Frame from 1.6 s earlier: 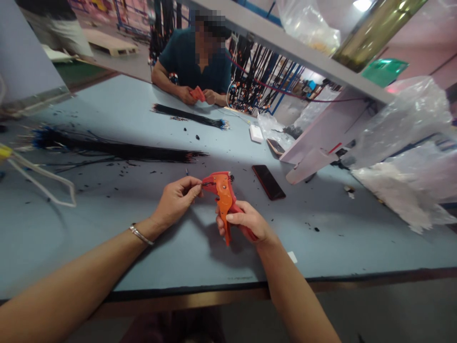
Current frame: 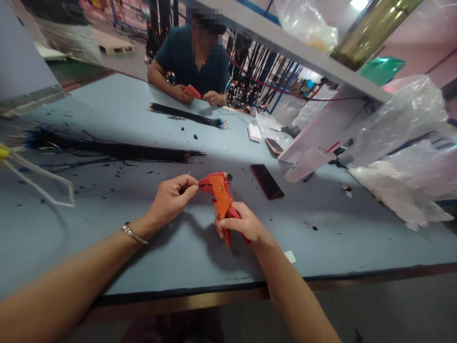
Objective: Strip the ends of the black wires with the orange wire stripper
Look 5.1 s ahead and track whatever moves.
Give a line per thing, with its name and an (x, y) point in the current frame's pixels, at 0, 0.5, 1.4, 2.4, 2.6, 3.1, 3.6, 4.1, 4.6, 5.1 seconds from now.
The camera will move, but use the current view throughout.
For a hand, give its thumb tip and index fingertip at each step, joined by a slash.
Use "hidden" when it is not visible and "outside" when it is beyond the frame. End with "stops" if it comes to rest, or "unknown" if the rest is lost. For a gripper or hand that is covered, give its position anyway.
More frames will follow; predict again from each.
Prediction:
orange wire stripper: (222, 198) (223, 198) (220, 198) (230, 192) (229, 192) (236, 191) (223, 193) (207, 203) stops
left hand: (199, 186)/(197, 191) (199, 186)/(197, 191) (198, 185)/(195, 189) (198, 185)/(196, 191) (198, 185)/(197, 190) (196, 182)/(197, 184) (197, 180)/(196, 184) (204, 189)/(199, 188) (209, 200)/(206, 196) (212, 201)/(212, 201)
right hand: (218, 224)/(220, 219) (220, 224)/(220, 219) (211, 219)/(219, 220) (229, 210)/(222, 202) (228, 211)/(220, 202) (237, 203)/(227, 196) (222, 212)/(221, 194) stops

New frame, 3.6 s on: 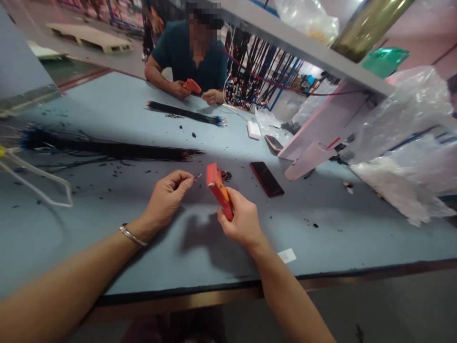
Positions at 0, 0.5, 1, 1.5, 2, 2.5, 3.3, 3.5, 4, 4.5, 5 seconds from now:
orange wire stripper: (221, 191) (205, 202) (205, 202) (207, 201) (208, 200) (208, 197) (217, 190) (236, 184) (232, 191) (221, 194) (223, 192)
short black wire: (194, 177) hidden hidden hidden hidden hidden (202, 188) (200, 185) (195, 180) stops
left hand: (194, 179)/(193, 183) (201, 188)/(197, 187) (206, 199)/(204, 195) (210, 200)/(209, 200) (212, 200)/(209, 202) (210, 197)/(200, 206) (207, 191)/(204, 197) (200, 187)/(199, 190) (191, 182)/(196, 182) (193, 181)/(195, 183) (195, 183)/(197, 187)
right hand: (221, 211)/(219, 193) (216, 212)/(214, 193) (217, 212)/(214, 192) (218, 210)/(216, 193) (219, 212)/(216, 199) (217, 212)/(216, 201) (220, 204)/(219, 198) (230, 200)/(224, 191) (235, 195)/(223, 193) (226, 197)/(215, 199) (222, 210)/(213, 201)

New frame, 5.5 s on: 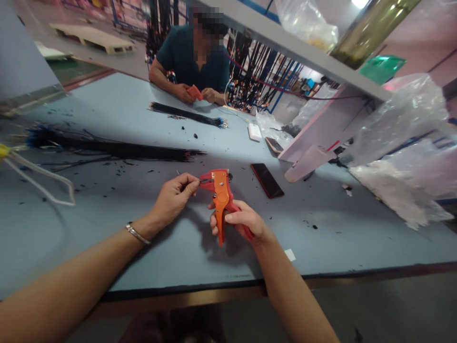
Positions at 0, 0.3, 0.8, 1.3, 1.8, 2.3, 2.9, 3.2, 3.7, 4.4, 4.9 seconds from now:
right hand: (226, 219)/(213, 208) (226, 219)/(214, 210) (224, 217)/(220, 214) (225, 218)/(219, 213) (223, 219)/(221, 215) (223, 219)/(219, 215) (216, 221)/(218, 219) (214, 222)/(218, 223) (207, 220)/(212, 223) (208, 222)/(209, 219) (214, 230)/(208, 222)

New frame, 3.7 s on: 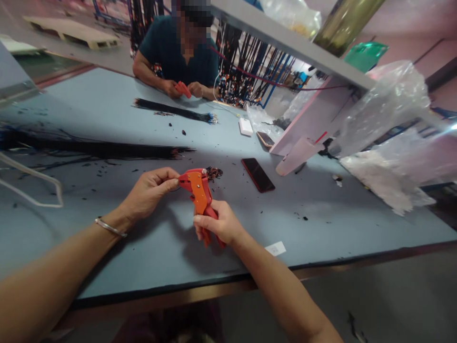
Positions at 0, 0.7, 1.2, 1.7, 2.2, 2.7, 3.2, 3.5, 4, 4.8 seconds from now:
orange wire stripper: (202, 196) (202, 197) (203, 199) (207, 197) (207, 196) (206, 196) (203, 197) (204, 195) (208, 194) (212, 190)
right hand: (193, 219)/(199, 221) (193, 221)/(196, 218) (199, 229)/(195, 220) (203, 222)/(199, 216) (199, 219)/(202, 217) (198, 218)/(201, 218) (192, 218)/(199, 221) (192, 216)/(200, 217) (204, 214)/(202, 211) (212, 210)/(204, 202)

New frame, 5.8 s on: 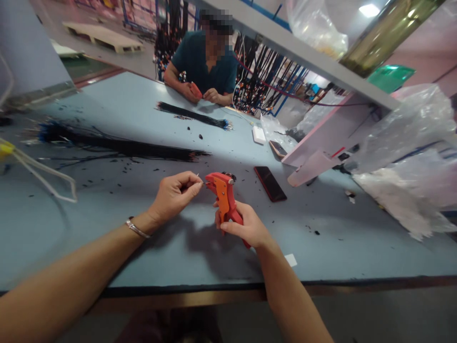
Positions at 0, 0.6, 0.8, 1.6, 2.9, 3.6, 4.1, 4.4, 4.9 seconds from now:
orange wire stripper: (226, 198) (223, 196) (211, 202) (206, 206) (212, 201) stops
left hand: (202, 184)/(200, 189) (201, 181)/(200, 184) (202, 180)/(200, 184) (212, 196)/(210, 194) (216, 202)/(215, 203) (215, 202)/(216, 204) (217, 202)/(216, 202) stops
right hand: (220, 225)/(216, 210) (223, 216)/(220, 197) (222, 216)/(218, 196) (221, 215)/(217, 195) (223, 212)/(220, 195) (223, 212)/(220, 195) (223, 212)/(221, 201) (222, 212)/(221, 204) (223, 214)/(221, 206)

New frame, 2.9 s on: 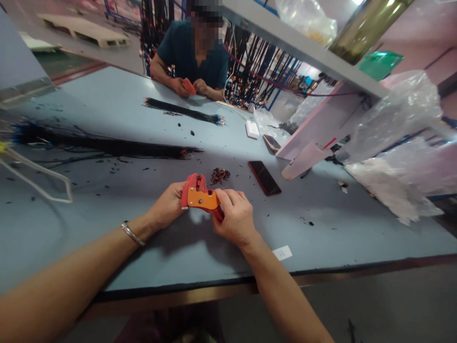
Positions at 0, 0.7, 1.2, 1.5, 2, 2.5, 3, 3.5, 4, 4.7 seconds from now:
orange wire stripper: (205, 199) (205, 199) (206, 198) (206, 197) (206, 196) (208, 197) (221, 189) (239, 188) (247, 185) (248, 206)
short black wire: hidden hidden hidden hidden hidden hidden (203, 189) (198, 187) (199, 187) (195, 182)
left hand: (208, 200)/(208, 200) (207, 200)/(209, 201) (209, 199)/(209, 199) (210, 199)/(210, 198) (212, 198)/(210, 197) (212, 196)/(209, 198) (205, 191)/(203, 196) (199, 190)/(198, 192) (197, 190)/(198, 192) (194, 184)/(193, 186)
right hand: (216, 209)/(213, 193) (217, 209)/(213, 193) (216, 209)/(214, 198) (216, 209)/(215, 201) (217, 211)/(215, 203) (217, 212)/(215, 204) (218, 206)/(218, 200) (246, 189)/(235, 183) (248, 189)/(243, 182) (253, 224)/(254, 205)

